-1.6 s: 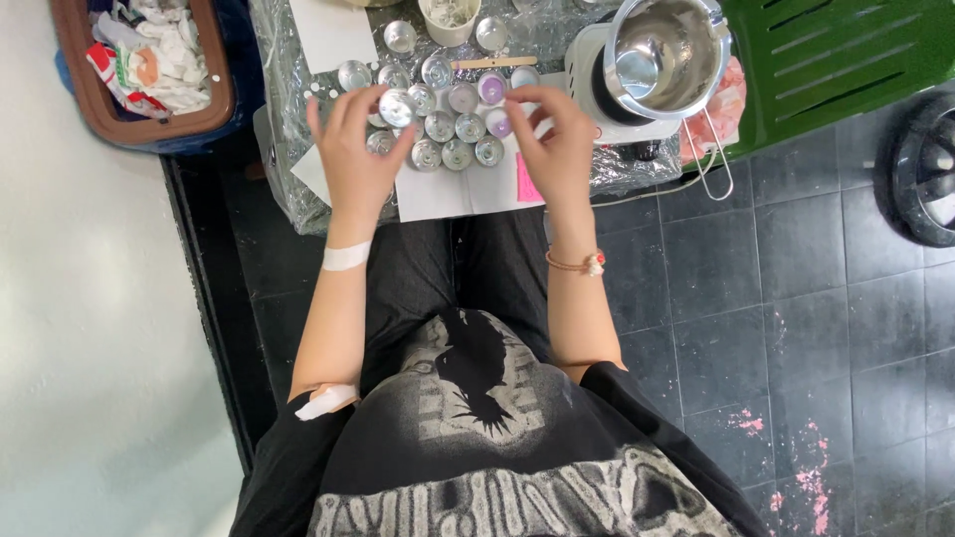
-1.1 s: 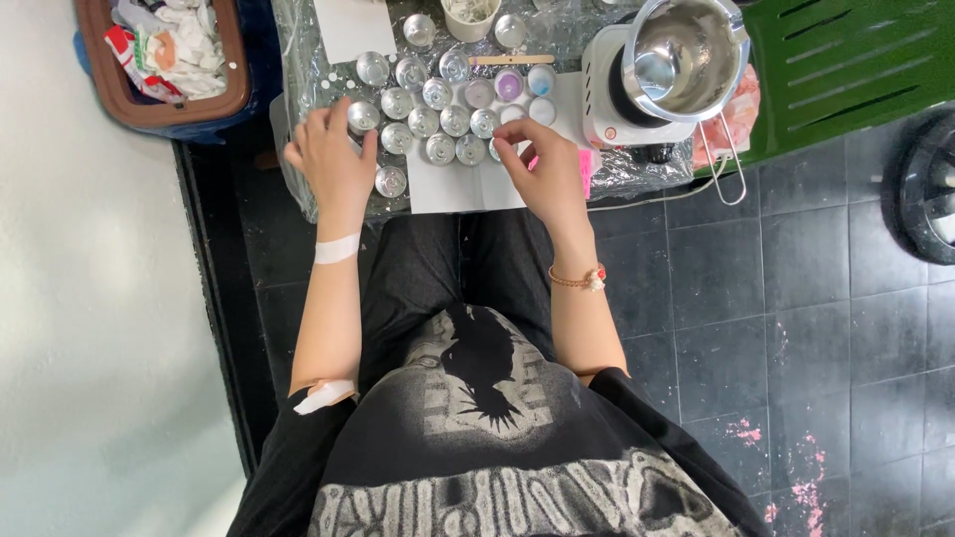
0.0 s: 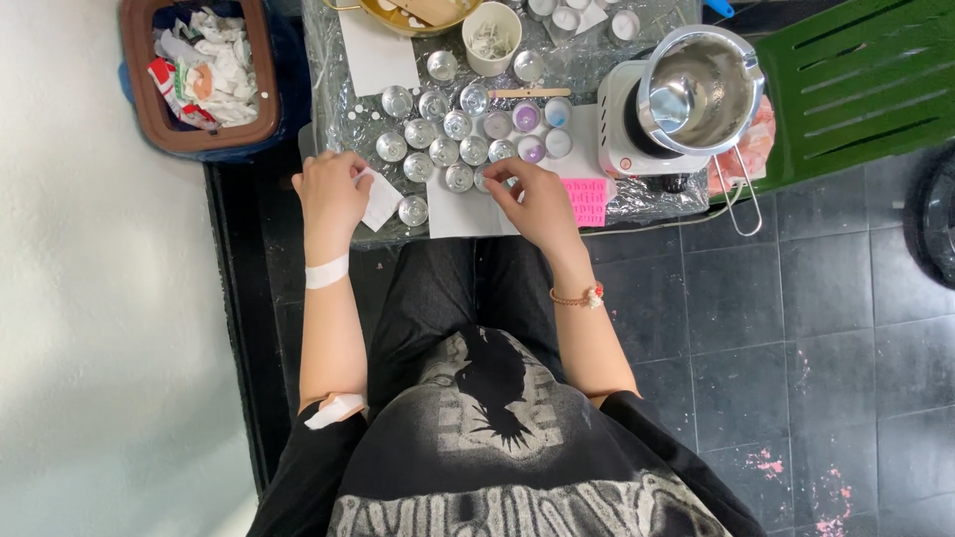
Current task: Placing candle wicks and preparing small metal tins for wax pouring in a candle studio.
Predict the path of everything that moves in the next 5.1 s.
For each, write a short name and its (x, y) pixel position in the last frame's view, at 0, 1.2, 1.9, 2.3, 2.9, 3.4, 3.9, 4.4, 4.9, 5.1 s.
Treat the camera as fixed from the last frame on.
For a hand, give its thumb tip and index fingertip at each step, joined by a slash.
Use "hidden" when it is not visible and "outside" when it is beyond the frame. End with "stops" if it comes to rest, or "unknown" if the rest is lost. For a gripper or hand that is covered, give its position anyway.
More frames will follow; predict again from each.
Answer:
small white sticker sheet: (378, 198) (452, 174) (351, 171) (374, 180) (381, 186) stops
short candle wick with metal base: (485, 175) (460, 151) (500, 142) (490, 148) (498, 134) (492, 153) (485, 155) (489, 147) (494, 154) (493, 154)
left hand: (366, 180)/(361, 168) (453, 158)/(450, 150) (331, 155)/(328, 147) (369, 158)/(362, 143) (486, 147)/(486, 137) (489, 155)/(485, 145) (483, 157)/(476, 152) (483, 154)/(482, 147) (489, 161)/(490, 152) (489, 160)/(489, 154)
right hand: (486, 184)/(487, 174) (463, 159)/(466, 145) (498, 148)/(502, 141) (494, 153)/(495, 150) (497, 151)/(499, 146) (491, 158)/(496, 152) (488, 159)/(492, 153) (490, 156)/(499, 151) (494, 160)/(505, 156) (490, 161)/(502, 158)

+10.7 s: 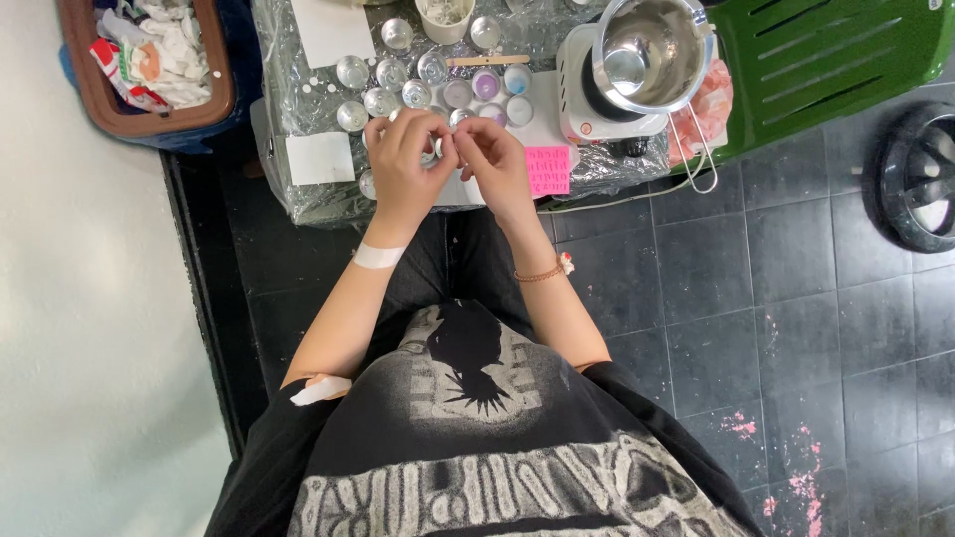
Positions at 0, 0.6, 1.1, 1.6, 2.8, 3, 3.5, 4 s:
small silver tealight tin: (352, 72) (352, 72) (352, 72) (352, 72) (352, 72) (352, 72) (397, 82) (442, 112)
short candle wick with metal base: (452, 133) (462, 136) (461, 138) (464, 137) (481, 133) (484, 132) (465, 122) (468, 117)
left hand: (447, 132)/(439, 129) (458, 140)/(450, 141) stops
right hand: (460, 138)/(453, 133) (466, 141)/(467, 136) (468, 143)/(467, 137) (466, 143)/(473, 139) (486, 129)/(486, 128) (488, 127)/(486, 126) (471, 117)/(472, 113) (472, 122)/(468, 115)

